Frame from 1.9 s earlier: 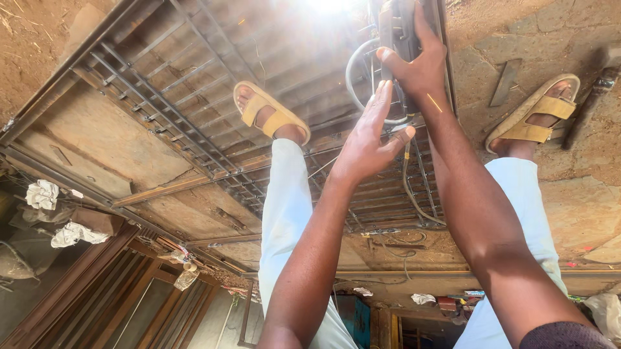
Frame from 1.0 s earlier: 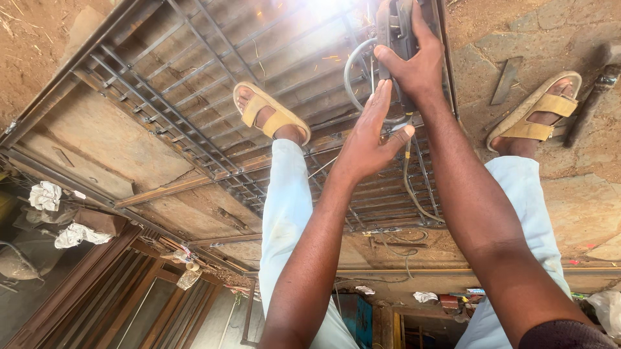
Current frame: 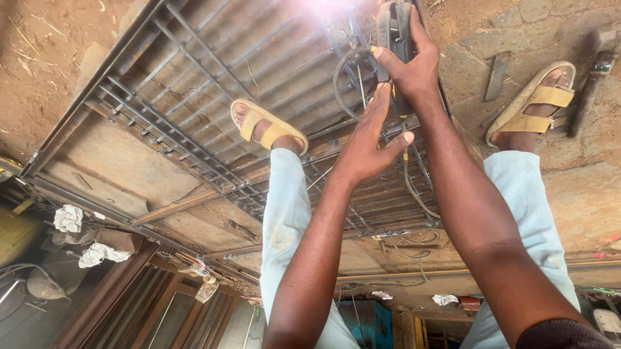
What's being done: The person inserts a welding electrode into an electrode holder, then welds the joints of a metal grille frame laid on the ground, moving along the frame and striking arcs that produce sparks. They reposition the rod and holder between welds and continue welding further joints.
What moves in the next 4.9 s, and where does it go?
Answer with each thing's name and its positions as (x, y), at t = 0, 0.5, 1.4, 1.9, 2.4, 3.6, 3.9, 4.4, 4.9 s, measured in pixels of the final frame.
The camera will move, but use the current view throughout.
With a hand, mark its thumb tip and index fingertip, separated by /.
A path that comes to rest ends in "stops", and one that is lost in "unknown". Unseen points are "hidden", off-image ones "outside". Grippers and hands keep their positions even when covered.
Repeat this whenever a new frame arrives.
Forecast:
black electrode holder with welding rod: (396, 37) (397, 33) (397, 31) (396, 30) (395, 29) (322, 59) (332, 45) (329, 40) (333, 38)
welding cable with yellow tape: (340, 70) (341, 69) (340, 69) (340, 68) (339, 68) (372, 206) (330, 90) stops
left hand: (411, 137)/(382, 85) (410, 134)/(383, 83) (412, 131)/(384, 83) (410, 131)/(382, 84) (408, 132)/(381, 85) (367, 133)/(333, 102) (371, 144)/(348, 113) (362, 144)/(343, 112) (357, 145)/(339, 114)
right hand: (380, 53)/(410, 5) (379, 52)/outside (379, 48)/outside (379, 48)/outside (378, 47)/outside (320, 83)/(334, 54) (327, 67)/(339, 32) (322, 59)/(334, 20) (324, 57)/(342, 30)

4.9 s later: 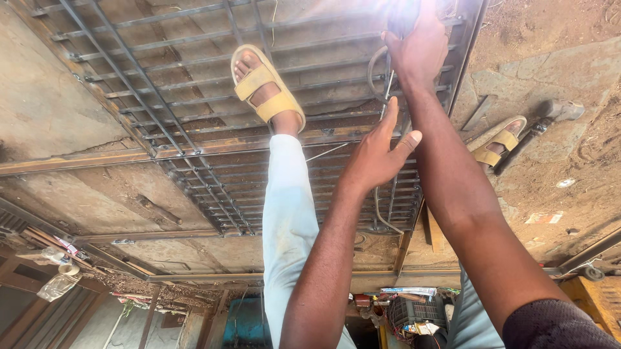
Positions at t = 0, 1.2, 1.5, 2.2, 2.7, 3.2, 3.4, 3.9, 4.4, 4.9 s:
black electrode holder with welding rod: (404, 14) (404, 11) (395, 12) (386, 13) (384, 11) (385, 9) (377, 25) (352, 100) (295, 180) (295, 236)
welding cable with yellow tape: (372, 66) (371, 67) (371, 68) (368, 70) (366, 70) (366, 68) (364, 80) (321, 214) (318, 170) (309, 207)
left hand: (418, 134)/(389, 97) (414, 135)/(387, 98) (416, 134)/(387, 98) (413, 131)/(384, 96) (411, 132)/(383, 97) (407, 127)/(379, 88) (390, 140)/(376, 133) (349, 160)/(336, 129) (318, 220)/(307, 177) (229, 272)/(226, 233)
right hand: (383, 31)/(418, 9) (385, 29)/(421, 3) (378, 33)/outside (369, 38)/(400, 4) (368, 35)/outside (363, 33)/outside (353, 45)/(394, 3) (342, 135)/(373, 99) (292, 207)/(311, 188) (282, 260)/(307, 240)

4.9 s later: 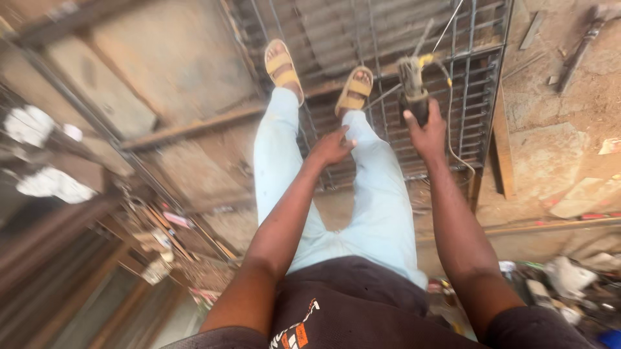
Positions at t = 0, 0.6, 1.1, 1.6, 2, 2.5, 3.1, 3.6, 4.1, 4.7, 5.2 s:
black electrode holder with welding rod: (414, 92) (470, 91) (361, 84) outside outside outside outside outside outside outside outside
welding cable with yellow tape: (427, 61) (402, 94) (376, 22) outside outside outside outside outside outside stops
left hand: (359, 141)/(350, 121) outside outside outside outside outside outside outside outside outside outside
right hand: (406, 112)/(421, 99) (446, 84)/(457, 93) (353, 67)/(359, 78) outside outside outside outside outside outside outside outside

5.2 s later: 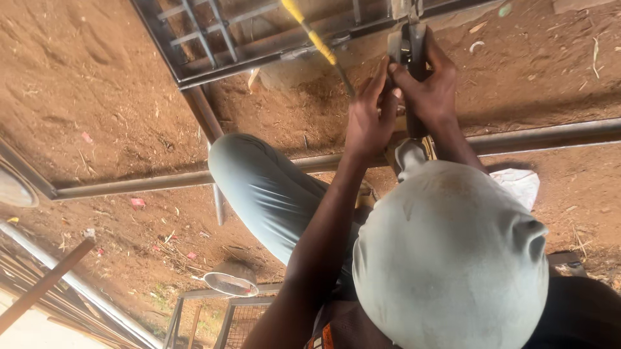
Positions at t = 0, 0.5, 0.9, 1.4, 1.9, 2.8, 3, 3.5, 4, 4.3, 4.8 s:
black electrode holder with welding rod: (409, 47) (409, 50) (404, 52) (405, 47) (405, 45) (425, 32) (436, 31) outside outside (488, 5) (447, 15)
welding cable with yellow tape: (309, 31) (308, 30) (309, 31) (305, 26) (305, 27) (301, 24) (301, 23) (298, 24) outside outside outside
left hand: (395, 92)/(384, 57) (392, 98)/(380, 56) (386, 90)/(377, 54) (383, 94)/(377, 52) (386, 92)/(377, 50) (407, 79)/(397, 42) (415, 78)/(408, 40) outside outside (485, 35)/outside (434, 56)/(419, 12)
right hand: (395, 67)/(420, 27) (391, 69)/(405, 35) (386, 66)/(405, 33) (386, 66)/(398, 33) (386, 63)/(399, 28) (409, 54)/(435, 13) (417, 51)/(447, 6) outside outside (477, 16)/outside (431, 36)/outside

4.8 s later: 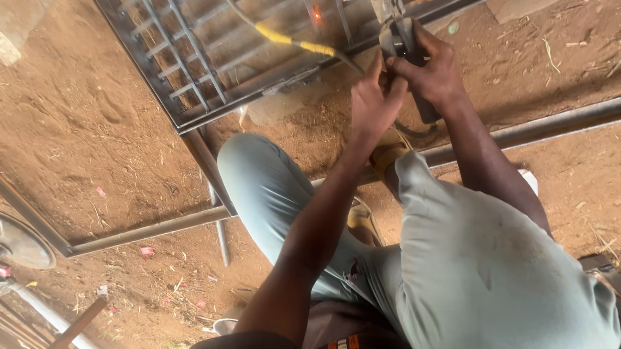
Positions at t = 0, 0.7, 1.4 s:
welding cable with yellow tape: (294, 42) (281, 37) (281, 36)
right hand: (392, 62)/(399, 31) (390, 64)/(400, 49) (388, 67)/(396, 22)

